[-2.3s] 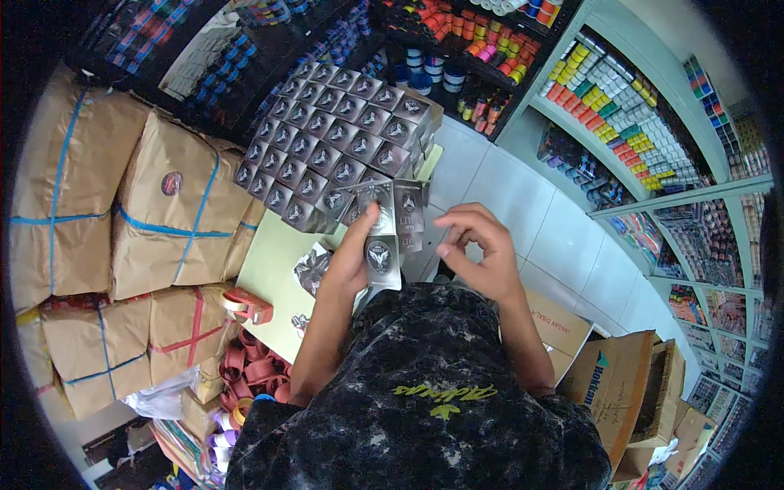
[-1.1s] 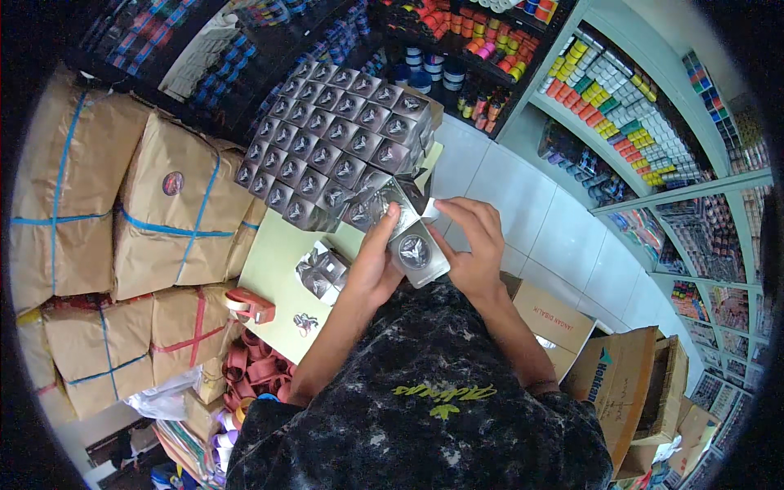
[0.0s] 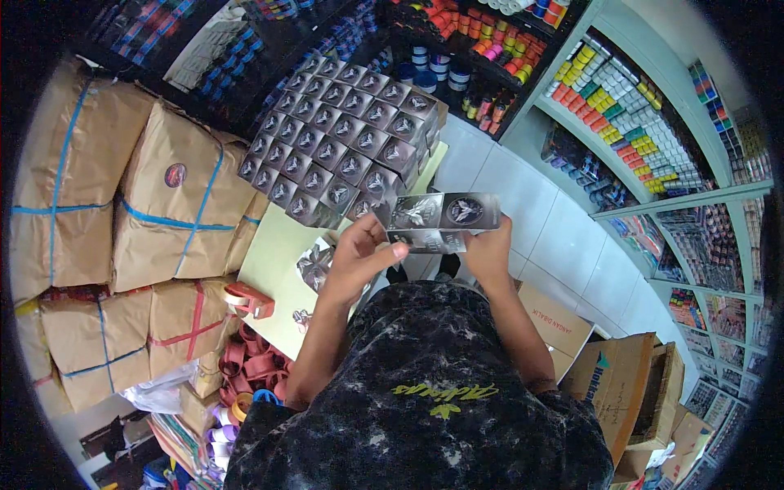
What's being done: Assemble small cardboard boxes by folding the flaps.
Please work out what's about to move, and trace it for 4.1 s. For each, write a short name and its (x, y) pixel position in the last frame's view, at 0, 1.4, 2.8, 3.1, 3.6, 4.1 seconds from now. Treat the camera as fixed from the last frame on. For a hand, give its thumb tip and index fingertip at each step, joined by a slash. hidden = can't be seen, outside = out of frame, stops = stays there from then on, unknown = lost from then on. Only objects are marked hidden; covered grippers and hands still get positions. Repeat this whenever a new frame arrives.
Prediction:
small silver printed cardboard box: (439, 220) (432, 220) (406, 231) (405, 235) (413, 244) (414, 247)
left hand: (404, 247)/(401, 222) (409, 225)/(410, 209) (397, 221)/(406, 215) (394, 223)/(401, 224) (410, 244)/(409, 244) (407, 246)/(410, 242)
right hand: (449, 223)/(456, 208) (424, 241)/(421, 227) (434, 230)/(423, 216) (429, 239)/(419, 223) (436, 230)/(430, 213) (449, 219)/(436, 224)

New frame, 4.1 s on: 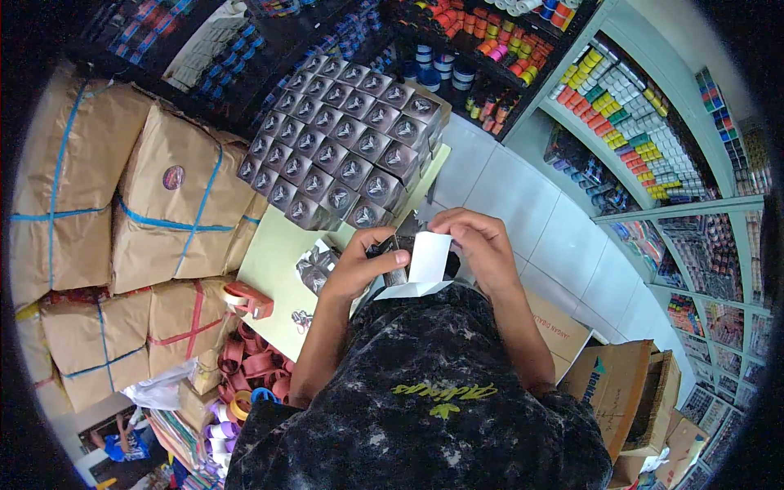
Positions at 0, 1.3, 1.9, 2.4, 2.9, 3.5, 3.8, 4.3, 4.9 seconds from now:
small silver printed cardboard box: (414, 256) (409, 225) (402, 226) (407, 228) (412, 229) (412, 244) (403, 237) (405, 238) (401, 232)
left hand: (407, 255)/(410, 250) (374, 227)/(377, 216) (370, 232)/(383, 218) (404, 260)/(402, 213) (412, 249)/(404, 212) (397, 243)/(398, 223) (384, 248)/(393, 219) (391, 238)/(384, 232) (399, 245)/(398, 222)
right hand: (450, 229)/(437, 234) (439, 235)/(440, 214) (434, 237)/(430, 212) (428, 237)/(434, 230) (426, 242)/(434, 227) (440, 251)/(431, 235) (443, 246)/(442, 228) (436, 236)/(444, 221) (431, 244)/(435, 218)

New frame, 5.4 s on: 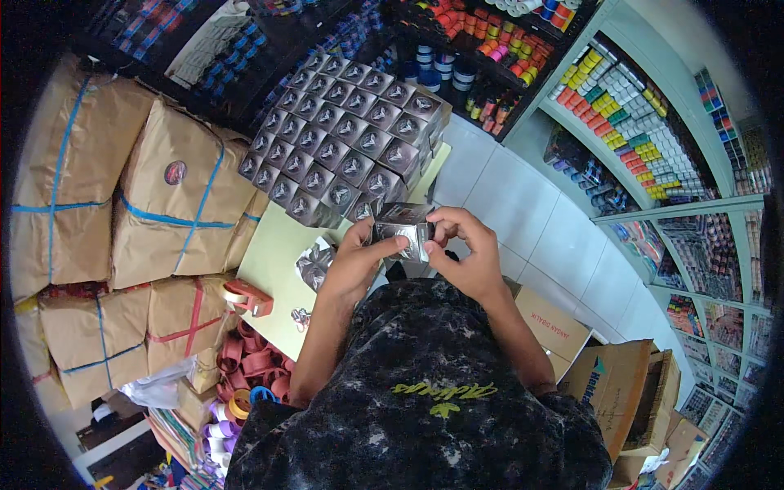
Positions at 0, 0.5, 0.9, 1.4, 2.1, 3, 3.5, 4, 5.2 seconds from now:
small silver printed cardboard box: (402, 230) (399, 229) (399, 231) (410, 235) (410, 233) (407, 228) (416, 230) (421, 229) (419, 170)
left hand: (402, 240)/(401, 221) (403, 239)/(399, 219) (406, 243)/(404, 220) (405, 250)/(407, 219) (405, 246)/(408, 217) (394, 237)/(390, 211) (410, 243)/(409, 219) (418, 243)/(417, 215) (432, 185)/(423, 167)
right hand: (429, 244)/(433, 216) (424, 247)/(426, 221) (424, 248)/(428, 228) (419, 259)/(423, 207) (418, 254)/(425, 206) (425, 252)/(438, 203) (431, 255)/(450, 208) (433, 255)/(455, 206) (444, 191)/(447, 172)

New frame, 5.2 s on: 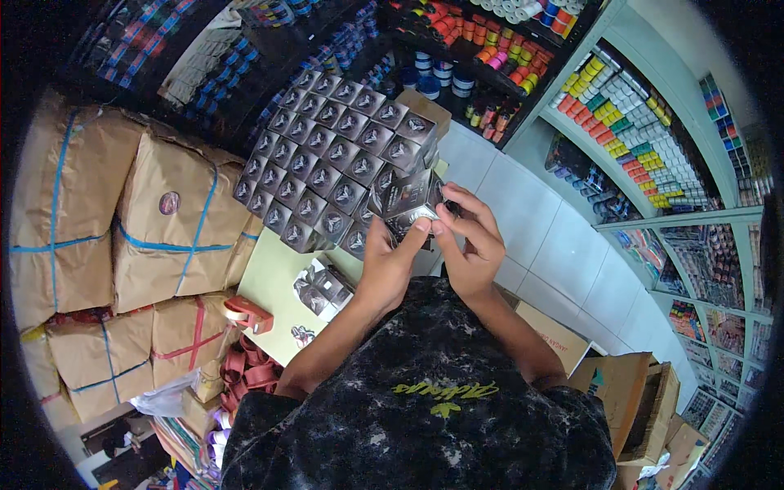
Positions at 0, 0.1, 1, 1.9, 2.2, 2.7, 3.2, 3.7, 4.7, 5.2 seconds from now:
small silver printed cardboard box: (409, 205) (408, 202) (410, 214) (416, 239) (436, 252) (435, 278) (429, 267) (432, 247) (399, 285) (399, 298)
left hand: (422, 221)/(414, 199) (420, 220)/(411, 196) (409, 231)/(405, 207) (409, 261)/(407, 227) (362, 256)/(376, 246) (402, 300)/(406, 236) (388, 293)/(397, 229) (418, 288)/(401, 231) (335, 242)/(399, 237) (391, 308)/(394, 259)
right hand: (434, 226)/(437, 209) (433, 223)/(434, 207) (424, 237)/(436, 224) (432, 250)/(445, 213) (468, 227)/(450, 212) (445, 249)/(431, 240) (456, 241)/(429, 229) (454, 244)/(430, 229) (437, 280)/(428, 264) (435, 284)/(428, 271)

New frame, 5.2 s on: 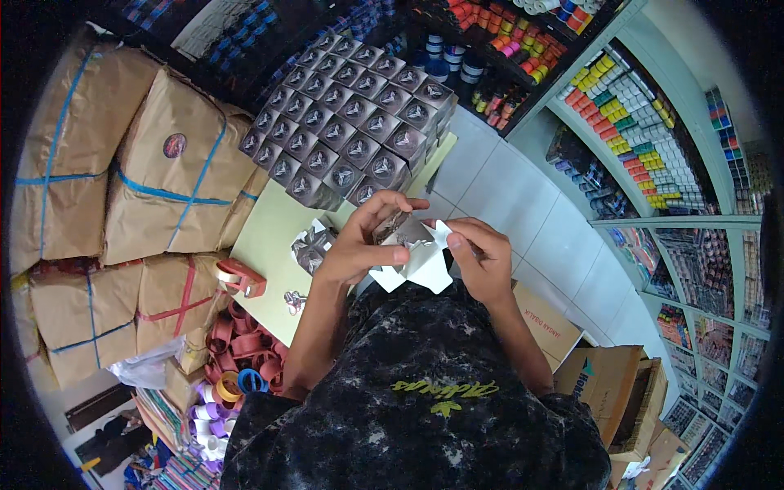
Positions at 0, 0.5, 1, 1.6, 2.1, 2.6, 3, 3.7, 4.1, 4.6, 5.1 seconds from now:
small silver printed cardboard box: (412, 249) (412, 246) (405, 242) (413, 235) (411, 232) (413, 237) (412, 240) (418, 241) (421, 238) (424, 242) (423, 249)
left hand: (406, 255)/(409, 207) (411, 251)/(409, 205) (410, 242)/(408, 203) (412, 237)/(410, 197) (410, 233)/(408, 194) (412, 234)/(412, 199) (411, 239)/(412, 204) (421, 248)/(425, 205) (414, 244)/(418, 201) (418, 247)/(422, 205) (415, 252)/(422, 208)
right hand: (449, 237)/(441, 224) (438, 243)/(437, 221) (431, 252)/(421, 236) (440, 234)/(441, 213) (441, 235)/(434, 220) (440, 245)/(430, 230) (440, 253)/(429, 235) (435, 248)/(432, 210) (431, 245)/(433, 209) (434, 246)/(440, 209) (436, 251)/(437, 218)

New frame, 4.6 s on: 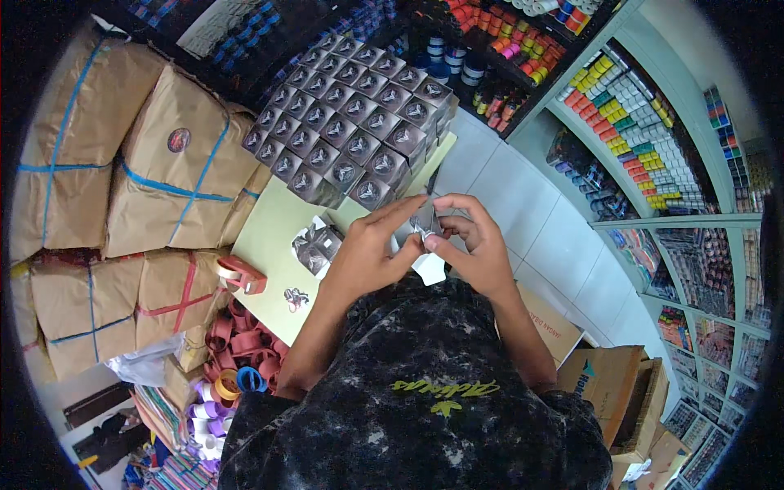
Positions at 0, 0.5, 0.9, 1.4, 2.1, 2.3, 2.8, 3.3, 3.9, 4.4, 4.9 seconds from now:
small silver printed cardboard box: (423, 235) (422, 242) (427, 241) (435, 226) (441, 207) (441, 201) (437, 188) (436, 169) (432, 153) (420, 180) (415, 197)
left hand: (417, 240)/(420, 199) (413, 245)/(421, 202) (418, 247)/(426, 206) (424, 238)/(406, 208) (420, 226)/(426, 191) (417, 214)/(426, 189) (420, 199)/(426, 176) (420, 183)/(426, 165) (415, 170)/(421, 154) (416, 186)/(430, 144) (414, 212)/(417, 167)
right hand: (433, 239)/(439, 203) (434, 244)/(436, 212) (435, 245)/(439, 214) (445, 228)/(454, 196) (445, 206)/(460, 180) (446, 201)/(461, 175) (448, 188)/(454, 162) (448, 168)/(452, 145) (444, 155)/(448, 133) (435, 175)/(436, 152) (439, 194)/(445, 157)

